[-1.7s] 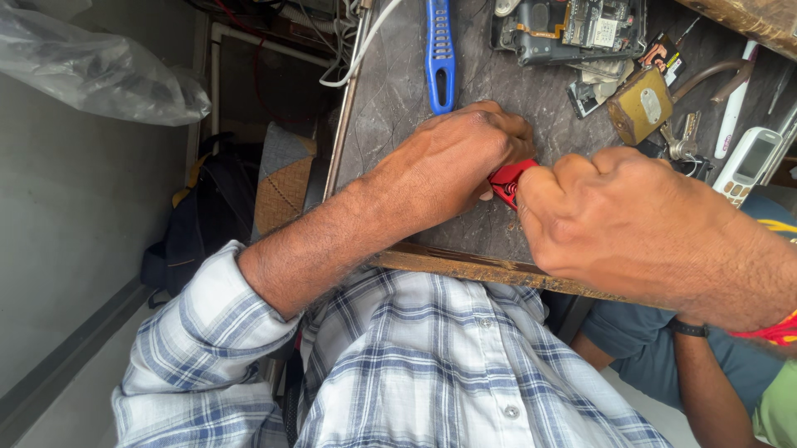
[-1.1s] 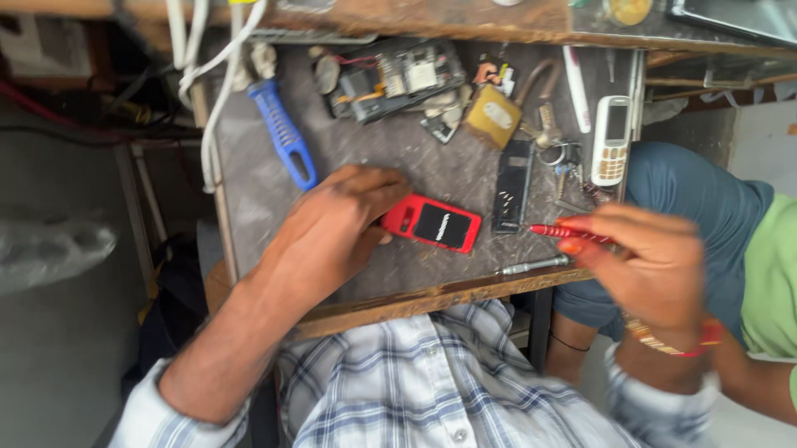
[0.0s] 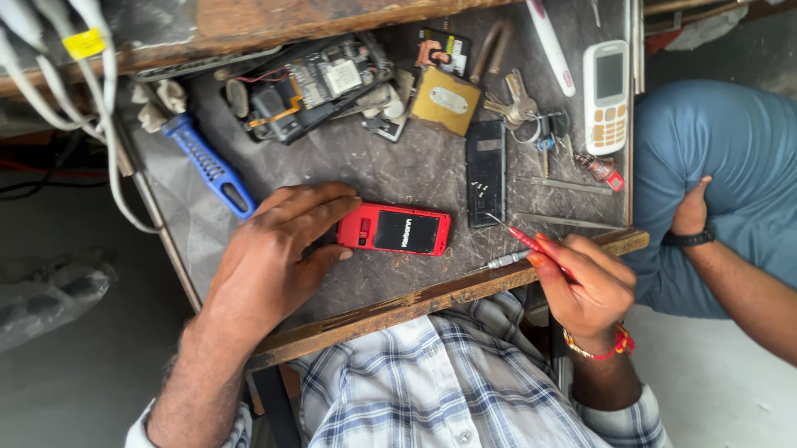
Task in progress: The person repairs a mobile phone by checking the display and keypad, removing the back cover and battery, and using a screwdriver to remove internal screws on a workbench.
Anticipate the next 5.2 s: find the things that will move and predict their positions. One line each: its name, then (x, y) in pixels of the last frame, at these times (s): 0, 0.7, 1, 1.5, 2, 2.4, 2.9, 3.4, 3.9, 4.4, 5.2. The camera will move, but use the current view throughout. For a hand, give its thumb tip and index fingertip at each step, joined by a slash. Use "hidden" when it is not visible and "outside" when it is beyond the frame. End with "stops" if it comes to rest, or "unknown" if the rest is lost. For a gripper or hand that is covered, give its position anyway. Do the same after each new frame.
red mobile phone: (394, 229) (366, 240) (364, 241) (364, 240) (366, 239) (372, 235) (356, 237) (371, 237) (364, 236) (373, 235) (366, 238)
red precision screwdriver: (536, 246) (401, 225) (403, 224) (406, 223) (396, 218) (364, 207) (361, 203) (358, 199) (354, 202) (359, 196) (366, 186)
black Karbonn phone battery: (406, 231) (377, 245) (374, 245) (373, 243) (378, 241) (382, 238) (367, 248) (381, 240) (378, 244) (384, 238) (379, 247)
left hand: (344, 259)/(354, 201) (340, 262)/(324, 162) (341, 256)/(324, 167) (340, 254)/(322, 167) (338, 246)/(325, 165) (337, 244)/(326, 164) (340, 242)/(319, 158) (339, 238)/(318, 153) (340, 240)/(317, 153) stops
right hand: (537, 252)/(547, 237) (412, 238)/(416, 220) (409, 235)/(412, 217) (409, 231)/(412, 215) (406, 227)/(402, 214) (400, 226)/(380, 202) (403, 229)/(391, 216) (422, 206)/(404, 190) (417, 199)/(398, 183) (401, 197)/(379, 172) (402, 207)/(387, 195)

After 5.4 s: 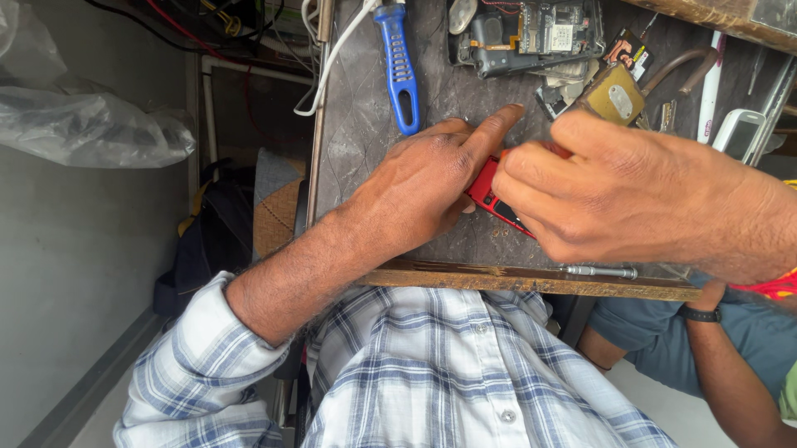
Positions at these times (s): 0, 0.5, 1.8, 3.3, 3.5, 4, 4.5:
red mobile phone: (498, 199) (499, 195) (516, 204) (524, 208) (523, 207) (513, 205) (512, 205)
red precision screwdriver: (548, 149) hidden (554, 180) (604, 261) (586, 277) (537, 268) (553, 266)
black Karbonn phone battery: (509, 213) (509, 211) (526, 212) (533, 216) (532, 215) (524, 212) (522, 214)
left hand: (463, 196)/(512, 101) (464, 201)/(517, 101) (469, 200)/(514, 112) (466, 218)/(515, 115) (460, 218)/(513, 116) (452, 211)/(509, 114) (452, 215)/(507, 119)
right hand: (572, 175)/(588, 173) (576, 190)/(573, 165) (601, 215)/(597, 184) (609, 271)/(624, 257) (589, 283)/(603, 265) (543, 276)/(556, 260) (559, 274)/(570, 259)

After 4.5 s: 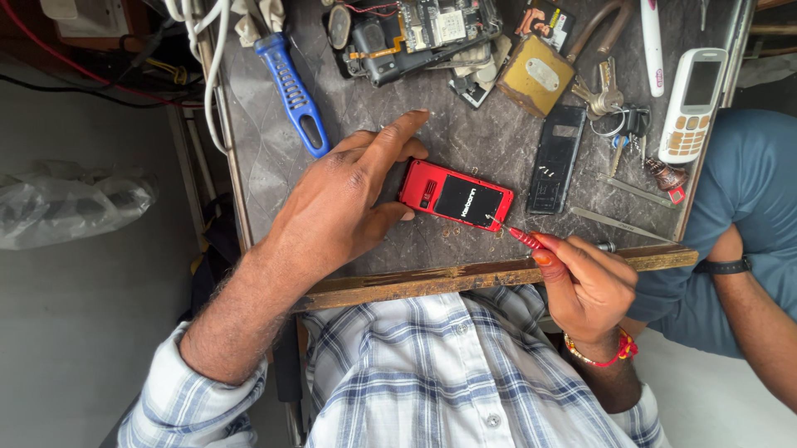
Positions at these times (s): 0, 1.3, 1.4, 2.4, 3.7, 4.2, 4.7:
red mobile phone: (456, 195) (455, 194) (459, 195) (468, 199) stops
red precision screwdriver: (530, 241) (521, 211) (522, 211) (570, 225) (534, 224) (514, 192) (499, 187)
left hand: (405, 217)/(422, 114) (407, 215)/(426, 115) (412, 225)/(438, 135) (452, 232)/(477, 169) stops
right hand: (538, 248)/(546, 231) (531, 218)/(536, 205) (530, 218)/(534, 205) (575, 237)/(579, 220) (532, 232)/(543, 222) (548, 220)/(532, 201) (558, 203)/(577, 207)

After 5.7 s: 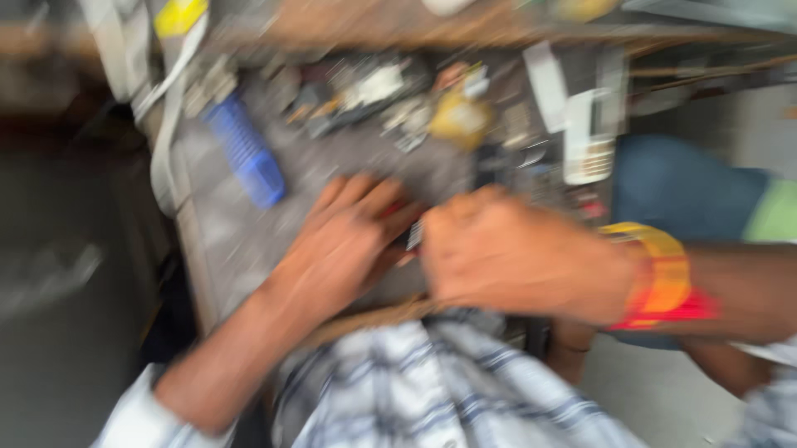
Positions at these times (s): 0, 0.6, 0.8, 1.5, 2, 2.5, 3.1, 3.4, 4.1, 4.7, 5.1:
red mobile phone: (408, 231) (391, 214) (392, 217) (389, 240) (387, 228) (403, 237) (403, 237) (388, 232) (386, 264) (386, 271) (400, 263)
red precision screwdriver: hidden hidden hidden hidden hidden (427, 221) (456, 292) (445, 283) (463, 301) stops
black Karbonn phone battery: (413, 235) hidden hidden hidden (396, 241) (407, 240) (407, 238) (396, 227) (392, 279) (388, 289) (407, 279)
left hand: (400, 263)/(415, 209) (389, 257)/(404, 222) (393, 258)/(405, 223) (391, 258)/(402, 231) (396, 271)/(402, 217) (395, 274)/(407, 212) (385, 270)/(383, 206) (391, 281)/(362, 200) (365, 262)/(407, 200) (359, 233)/(397, 217) (383, 231)/(408, 226)
right hand: (471, 258)/(482, 245) (471, 274)/(479, 251) (466, 255)/(480, 230) (459, 261)/(481, 245) (457, 224)/(460, 208) (480, 229)/(482, 219) (456, 298)/(451, 289) (449, 295)/(441, 282) (376, 332)/(402, 239) (409, 281)/(394, 266) (422, 272)/(404, 260)

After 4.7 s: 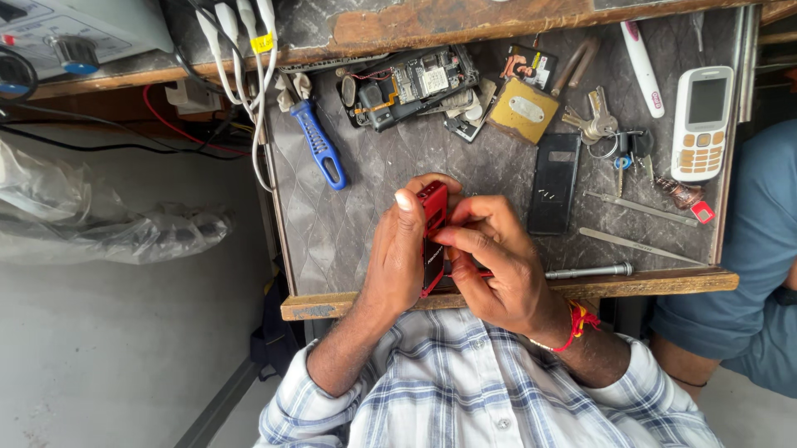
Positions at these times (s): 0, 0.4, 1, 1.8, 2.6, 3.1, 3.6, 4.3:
red mobile phone: (432, 236) (449, 232) (439, 240) (463, 258) (443, 247) (437, 236) (403, 234) (400, 216)
red precision screwdriver: (481, 274) (481, 274) (481, 274) (481, 274) (481, 274) (481, 274) (481, 274) (492, 250)
black Karbonn phone battery: (435, 255) (460, 252) (445, 256) hidden (534, 200) (459, 166) (472, 194) (468, 201)
left hand: (399, 193)/(452, 189) (425, 195)/(464, 199) (403, 195)/(459, 191) (453, 205)/(476, 205) (391, 182)/(486, 194) (380, 174)/(468, 177) (334, 192)/(407, 158) (320, 189)/(380, 152)
right hand: (458, 252)/(441, 233) (475, 247)/(455, 231) (450, 259)/(450, 229) (449, 257)/(467, 238) (539, 177)/(537, 156) (507, 193)/(501, 170) (490, 205)/(493, 184) (498, 282)/(494, 268)

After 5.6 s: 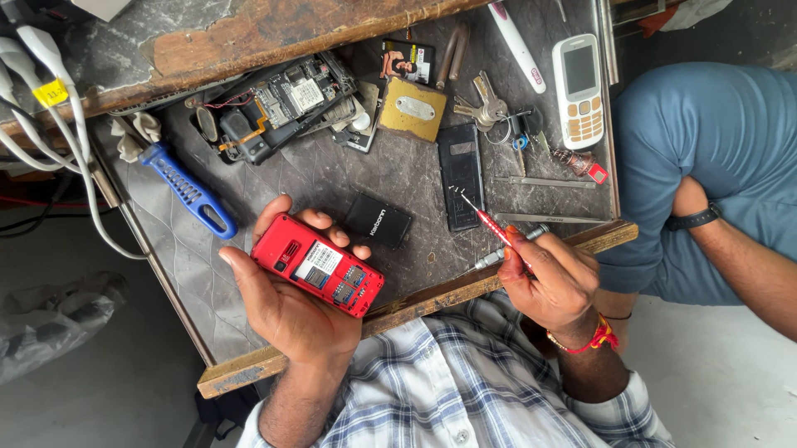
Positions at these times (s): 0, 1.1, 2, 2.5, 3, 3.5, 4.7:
red mobile phone: (318, 265) (335, 272) stops
red precision screwdriver: (502, 233) (399, 319) (395, 317) (393, 316) (401, 306) (400, 306) (394, 310)
left hand: (219, 257)/(283, 202) (247, 255)/(315, 202) stops
right hand: (511, 245)/(515, 232) (435, 314)/(432, 293) (432, 314)/(429, 293) (434, 314)/(428, 292) (442, 301)/(441, 281) (438, 301)/(436, 281) (434, 311)/(432, 289)

